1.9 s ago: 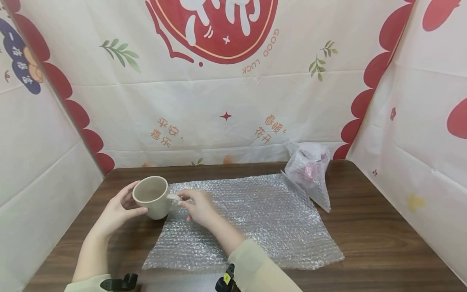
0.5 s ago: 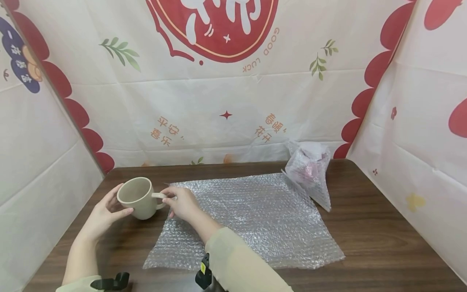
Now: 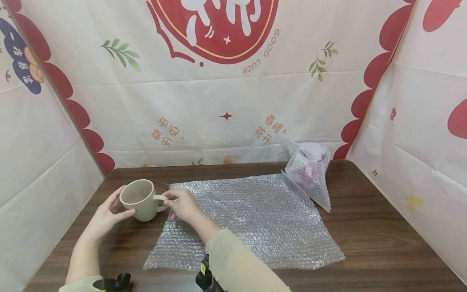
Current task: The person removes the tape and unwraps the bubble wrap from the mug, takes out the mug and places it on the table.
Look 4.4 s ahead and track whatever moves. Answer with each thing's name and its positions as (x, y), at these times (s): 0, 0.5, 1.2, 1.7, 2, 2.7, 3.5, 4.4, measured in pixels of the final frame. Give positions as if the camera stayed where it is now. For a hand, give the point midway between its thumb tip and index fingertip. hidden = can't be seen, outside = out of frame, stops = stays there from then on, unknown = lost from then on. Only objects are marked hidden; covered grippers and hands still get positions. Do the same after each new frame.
left hand: (137, 197) (136, 196) (135, 196) (130, 189) (130, 185) (138, 178) (173, 178) (209, 174)
right hand: (170, 200) (171, 198) (173, 200) (183, 195) (191, 191) (215, 183) (241, 179) (273, 177)

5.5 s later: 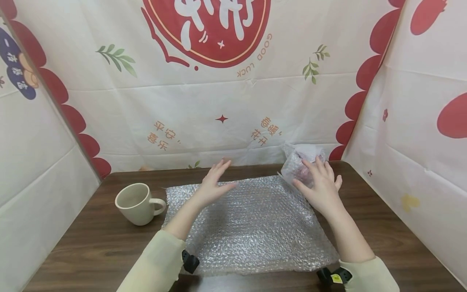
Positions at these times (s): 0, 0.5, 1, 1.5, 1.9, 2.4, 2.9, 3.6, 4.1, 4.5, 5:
pink patterned mug: (304, 172) (304, 172) (304, 172) (304, 172) (304, 172) (306, 169) (307, 168) (307, 166) (308, 164) (311, 158) (310, 157)
whitish bubble wrap sheet: (301, 165) (301, 165) (301, 165) (301, 165) (301, 165) (307, 169) (308, 167) (309, 165) (308, 162) (311, 156) (310, 155)
left hand: (241, 172) (262, 171) (275, 167) (294, 165) (298, 166) (306, 169) (307, 168) (309, 169) (311, 167) (314, 161) (311, 160)
right hand: (306, 170) (317, 164) (324, 159) (326, 160) (327, 159) (327, 160) (327, 160) (325, 160) (326, 157) (329, 150) (329, 147)

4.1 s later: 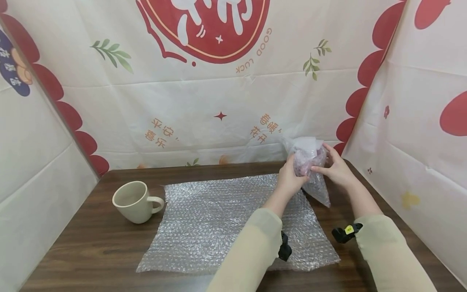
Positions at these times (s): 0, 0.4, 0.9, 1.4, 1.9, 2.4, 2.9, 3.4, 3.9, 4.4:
pink patterned mug: (308, 162) (311, 157) (309, 155) (304, 156) (296, 161) (284, 167) (268, 176) (253, 180) (243, 185) (237, 189)
whitish bubble wrap sheet: (308, 161) (311, 155) (309, 154) (305, 155) (298, 159) (285, 166) (269, 173) (255, 177) (243, 182) (238, 187)
left hand: (311, 165) (314, 159) (311, 158) (307, 158) (299, 163) (286, 170) (271, 180) (258, 183) (246, 188) (238, 192)
right hand: (326, 155) (329, 148) (329, 145) (325, 146) (319, 150) (305, 157) (289, 165) (276, 169) (264, 174) (258, 180)

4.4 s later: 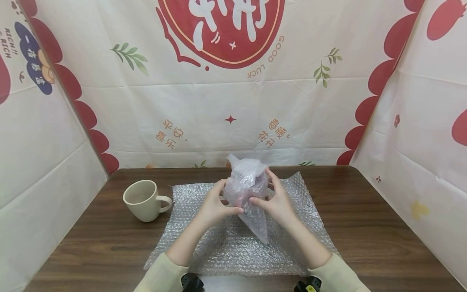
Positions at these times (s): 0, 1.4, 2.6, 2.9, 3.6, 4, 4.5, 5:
whitish bubble wrap sheet: (247, 189) (247, 193) (245, 197) stops
right hand: (266, 183) (264, 187) (253, 194) stops

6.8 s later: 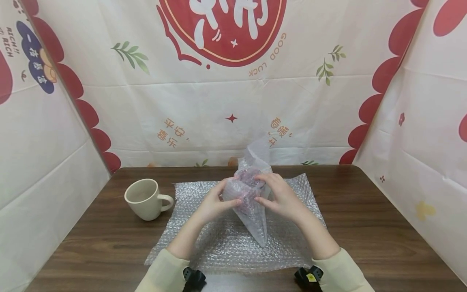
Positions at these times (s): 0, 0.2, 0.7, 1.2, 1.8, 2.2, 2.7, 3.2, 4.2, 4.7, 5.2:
whitish bubble wrap sheet: (250, 193) (249, 193) (250, 194) (251, 199) (260, 205) (261, 208) (260, 209) (258, 211) stops
left hand: (246, 189) (246, 190) (241, 195) (231, 201) (227, 202) (226, 208) (215, 219) (207, 224) (205, 228) (199, 225) (199, 224)
right hand: (262, 188) (262, 190) (266, 191) (277, 197) (290, 194) (304, 196) (312, 207) (318, 214) (319, 218) (317, 218) (314, 215)

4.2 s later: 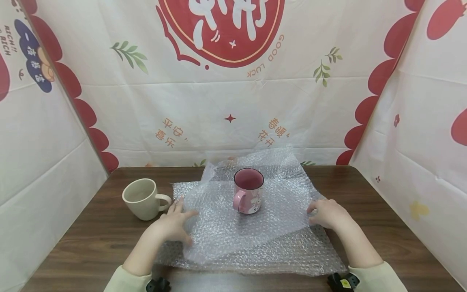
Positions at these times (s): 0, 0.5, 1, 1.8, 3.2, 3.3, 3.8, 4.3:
left hand: (203, 228) (197, 224) (197, 224) (204, 209) (212, 194) (213, 194) (213, 196) (214, 191)
right hand: (316, 218) (314, 218) (311, 215) (307, 205) (292, 187) stops

